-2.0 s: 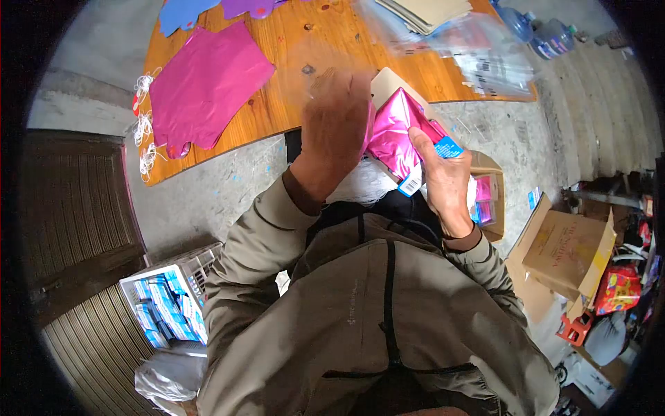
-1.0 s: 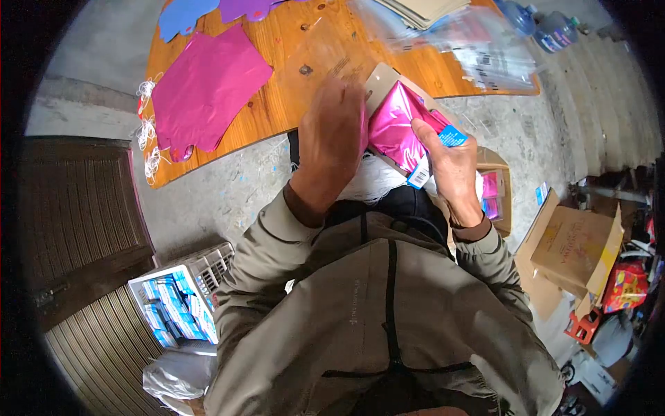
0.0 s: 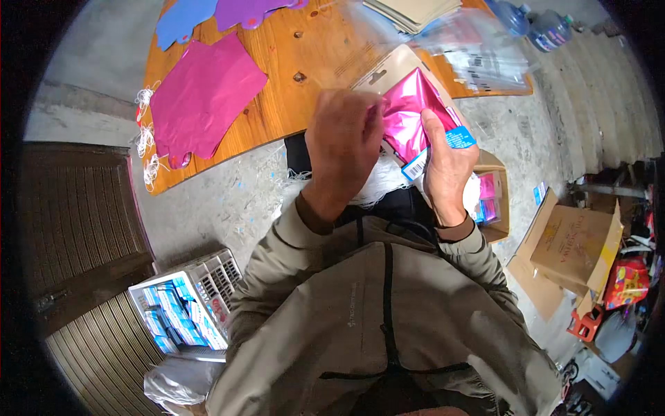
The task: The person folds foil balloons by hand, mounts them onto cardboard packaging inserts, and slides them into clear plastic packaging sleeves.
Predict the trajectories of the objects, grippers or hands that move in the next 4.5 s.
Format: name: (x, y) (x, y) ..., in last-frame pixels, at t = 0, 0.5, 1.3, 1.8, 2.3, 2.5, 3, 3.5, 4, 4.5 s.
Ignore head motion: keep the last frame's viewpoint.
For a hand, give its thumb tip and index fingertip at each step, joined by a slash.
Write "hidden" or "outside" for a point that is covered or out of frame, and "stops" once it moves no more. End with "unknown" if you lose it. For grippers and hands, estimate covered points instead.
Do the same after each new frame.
folded pink foil balloon with cardboard insert and blue label: (412, 112) (401, 111) (398, 116) (420, 108) (412, 117) (402, 104) (380, 127) (384, 158) (388, 161) (390, 159)
clear plastic packaging sleeve: (351, 54) (326, 49) (361, 57) (411, 65) (421, 71) (415, 69) (408, 102) (418, 146) (422, 150) (421, 150)
left hand: (378, 111)/(378, 89) (365, 85)/(364, 59) (402, 116)/(401, 106) (414, 158)/(411, 135) (385, 148)/(387, 140) (365, 136)/(370, 128) (349, 138)/(352, 147) (347, 161)/(361, 154) (349, 152)/(365, 149) (349, 144)/(363, 142)
right hand: (426, 113)/(430, 107) (419, 117)/(421, 107) (433, 112)/(431, 106) (453, 110)/(446, 118) (445, 97)/(455, 65) (434, 96)/(449, 67) (432, 86)/(443, 36) (419, 129)/(426, 124) (419, 127)/(442, 129) (419, 132)/(442, 132)

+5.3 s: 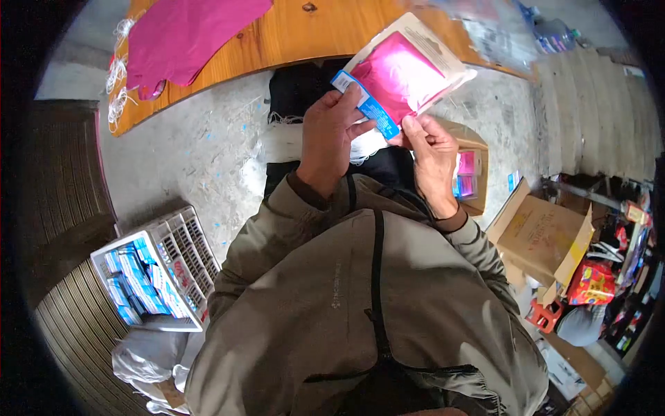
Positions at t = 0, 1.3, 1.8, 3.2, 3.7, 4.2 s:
folded pink foil balloon with cardboard insert and blue label: (400, 76) (381, 76) (387, 51) (402, 23) (410, 21) (423, 25)
clear plastic packaging sleeve: (424, 54) (357, 41) (354, 7) outside outside (428, 3)
left hand: (352, 87)/(359, 93) (373, 98)/(329, 61) (371, 55)/(379, 35) (371, 44)/(375, 33) (366, 33)/(363, 30) (378, 65)/(362, 52)
right hand: (402, 122)/(397, 122) (407, 104)/(401, 122) (400, 71)/(391, 86) (415, 61)/(413, 63) (411, 64)/(415, 71) (427, 63)/(428, 72)

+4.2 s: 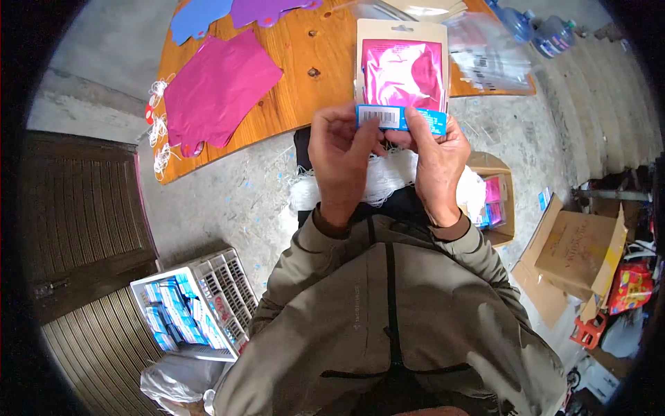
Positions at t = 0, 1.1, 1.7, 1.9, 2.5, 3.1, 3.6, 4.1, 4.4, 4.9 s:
folded pink foil balloon with cardboard insert and blue label: (402, 76) (390, 81) (385, 88) (382, 91) (384, 98) (382, 98) (379, 125) (377, 136) (388, 139) (385, 137)
clear plastic packaging sleeve: (402, 54) (387, 63) (382, 79) (379, 82) (384, 91) (381, 95) (379, 125) (377, 136) (386, 139) (383, 137)
left hand: (371, 121)/(357, 112) (360, 111)/(369, 111) (355, 127)/(366, 121) (369, 124)/(369, 118) (368, 131)/(369, 124) (362, 136)/(363, 145) (338, 142)/(338, 142) (331, 144)/(334, 140) (339, 144)/(339, 140) (332, 140)/(333, 140)
right hand: (412, 110)/(415, 117) (417, 101)/(435, 97) (423, 113)/(410, 121) (420, 113)/(410, 121) (412, 128)/(404, 134) (405, 143)/(397, 162) (432, 129)/(429, 135) (434, 96)/(420, 117) (431, 86)/(425, 117) (449, 100)/(429, 103)

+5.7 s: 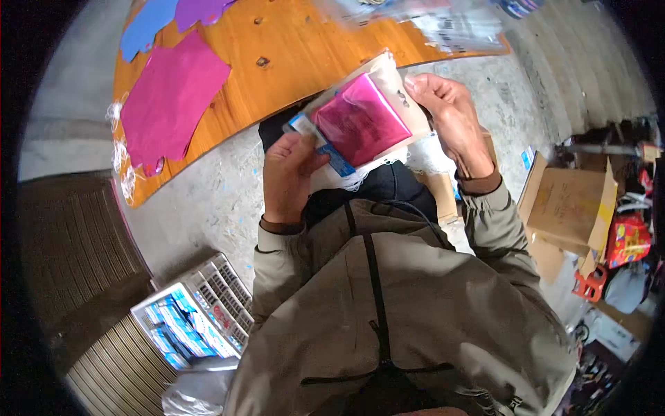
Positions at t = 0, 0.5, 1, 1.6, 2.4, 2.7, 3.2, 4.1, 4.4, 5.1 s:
folded pink foil balloon with cardboard insert and blue label: (361, 118) (362, 120) (353, 104) (361, 105) (302, 94) (306, 91) (305, 91) (268, 56) (272, 56) (264, 62)
clear plastic packaging sleeve: (359, 118) (362, 120) (353, 104) (361, 105) (303, 96) (307, 93) (307, 95) (271, 59) (275, 59) (268, 66)
left hand: (302, 138)/(313, 132) (311, 141)/(318, 150) (307, 142)/(315, 146) (331, 141)/(338, 139) (295, 125)/(304, 121) (291, 121)/(310, 116) (283, 116)/(302, 129) (307, 90)/(296, 57) (300, 95)/(296, 72) (279, 103)/(286, 79)
right hand: (407, 80)/(399, 94) (410, 89)/(408, 96) (422, 73)/(406, 73) (374, 102)/(367, 97) (346, 115)/(340, 110) (353, 111)/(353, 116) (332, 77)/(359, 97) outside (279, 0)/outside (390, 92)/(384, 87)

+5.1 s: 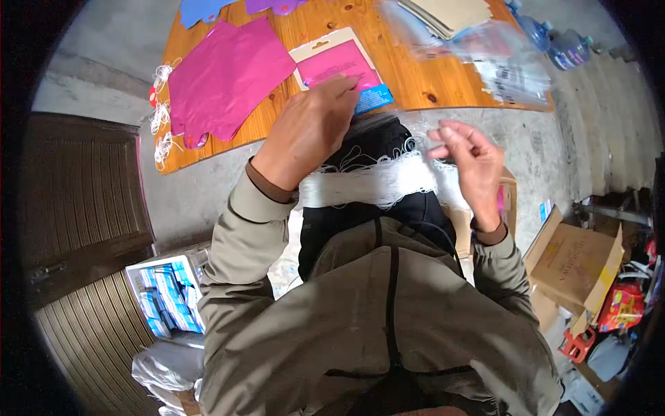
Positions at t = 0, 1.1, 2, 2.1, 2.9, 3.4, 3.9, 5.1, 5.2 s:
folded pink foil balloon with cardboard insert and blue label: (339, 71) (341, 75) (342, 75) (342, 76) (355, 81) (357, 80) (358, 79) (350, 56) (351, 56)
clear plastic packaging sleeve: (342, 76) (344, 81) (345, 81) (345, 82) (357, 86) (359, 85) (360, 84) (352, 61) (353, 61)
thin translucent straw: (419, 137) (377, 132) (378, 137) (390, 128) hidden hidden hidden hidden hidden
left hand: (344, 114)/(356, 93) (344, 117)/(340, 106) (340, 107)/(341, 101) (340, 110)/(341, 101) (354, 100)/(374, 74) (354, 107)/(383, 75) (354, 106)/(389, 80) (368, 91)/(395, 68) (365, 94)/(396, 70)
right hand: (446, 130)/(441, 123) (408, 160)/(411, 163) (402, 165)/(407, 169) (405, 149)/(410, 156) (411, 131)/(419, 137) (410, 119)/(417, 115) (412, 108)/(433, 107) (416, 86)/(420, 75) (415, 86)/(420, 74)

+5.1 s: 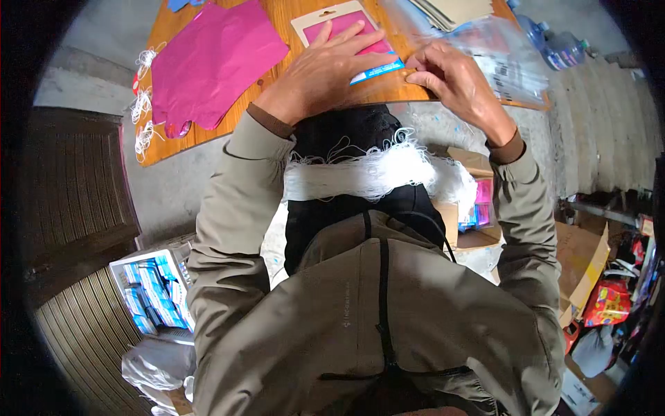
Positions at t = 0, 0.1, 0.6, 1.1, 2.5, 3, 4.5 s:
folded pink foil balloon with cardboard insert and blue label: (346, 42) (347, 42) (342, 42) (339, 45) (367, 80) (435, 122) (491, 217)
clear plastic packaging sleeve: (348, 47) (349, 47) (345, 47) (341, 48) (367, 81) (435, 122) (491, 217)
left hand: (362, 79)/(393, 57) (360, 82)/(394, 59) (360, 79)/(392, 57) (357, 77)/(382, 55) (335, 133)/(367, 125) (334, 143)/(331, 133) unknown
right hand: (415, 76)/(419, 65) (413, 77)/(419, 65) (411, 74)/(419, 65) (418, 233)/(412, 229) (410, 127)/(414, 131) (463, 151)/(456, 148) unknown

